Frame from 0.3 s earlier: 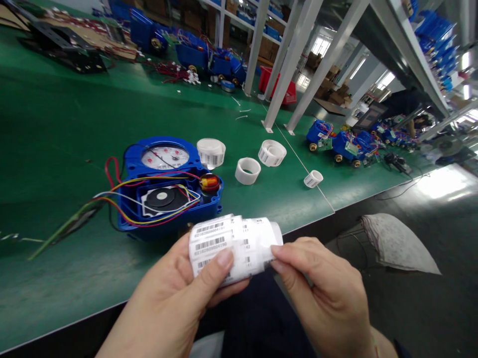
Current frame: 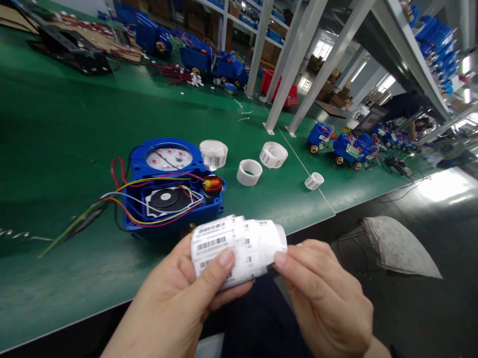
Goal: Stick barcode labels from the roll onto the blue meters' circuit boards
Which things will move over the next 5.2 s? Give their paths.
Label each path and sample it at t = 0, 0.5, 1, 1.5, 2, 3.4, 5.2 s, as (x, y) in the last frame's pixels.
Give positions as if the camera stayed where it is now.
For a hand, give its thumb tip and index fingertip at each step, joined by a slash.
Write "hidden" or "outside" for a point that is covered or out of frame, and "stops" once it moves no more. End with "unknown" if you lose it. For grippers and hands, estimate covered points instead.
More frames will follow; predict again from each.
green circuit board: (76, 227) (76, 227) (76, 227) (76, 227) (76, 227) (130, 165) hidden
roll of barcode labels: (238, 251) (241, 243) (245, 224) (241, 225) (257, 202) (251, 195) (251, 195)
white barcode label: hidden hidden (287, 238) (320, 208) (343, 216) (235, 101) (190, 210)
left hand: (245, 243)/(236, 230) (245, 236)/(233, 217) (253, 228)/(230, 200) (251, 221)/(244, 204) (270, 222)/(271, 209) (53, 166)/(73, 171) unknown
right hand: (282, 271)/(277, 260) (291, 260)/(279, 257) (304, 241)/(298, 245) (298, 266)/(316, 223) (303, 253)/(343, 230) (157, 162)/(237, 128) (188, 200)/(234, 209)

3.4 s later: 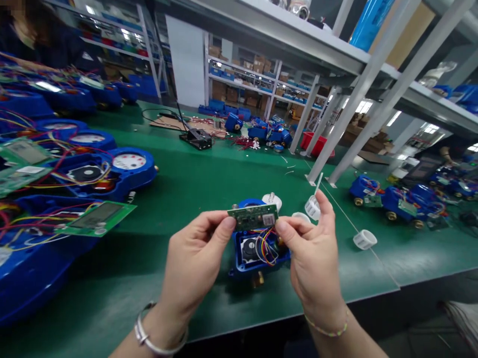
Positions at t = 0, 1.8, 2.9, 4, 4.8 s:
green circuit board: (252, 217) hidden (277, 225) (271, 192) (254, 189)
white barcode label: (319, 183) (290, 254) (287, 254) hidden (272, 269)
right hand: (279, 221)/(313, 194) (288, 247)/(317, 258) (289, 247)/(314, 255) (303, 292)/(304, 292) (283, 270)/(280, 275)

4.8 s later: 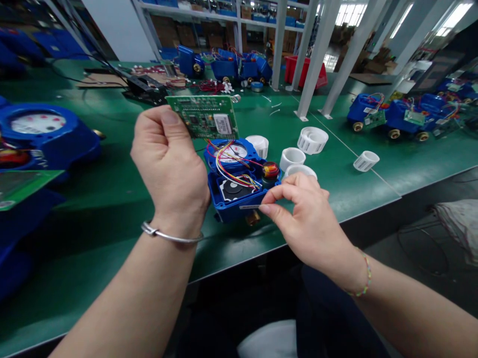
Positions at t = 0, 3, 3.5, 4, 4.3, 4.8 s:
blue water meter: (238, 182) (435, 102) (378, 119) stops
blue water meter: hidden hidden outside outside outside (159, 230)
green circuit board: (24, 186) (24, 186) (24, 186) (24, 186) (24, 186) (178, 169)
right hand: (264, 205)/(261, 210) (409, 131)/(406, 128) unknown

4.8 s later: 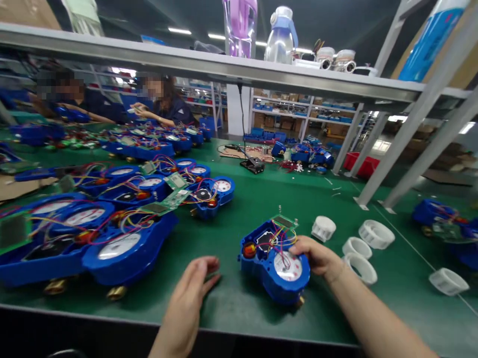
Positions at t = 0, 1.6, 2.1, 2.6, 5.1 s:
roll of barcode labels: (361, 268) hidden hidden hidden (404, 261)
blue water meter: (275, 264) (313, 252) (324, 237) stops
green circuit board: (284, 223) (331, 231) (364, 237) (368, 247) hidden
right hand: (280, 240)/(278, 247) (335, 255)/(342, 209) (377, 255)/(367, 213) (325, 267)/(377, 221) (401, 277)/(395, 278)

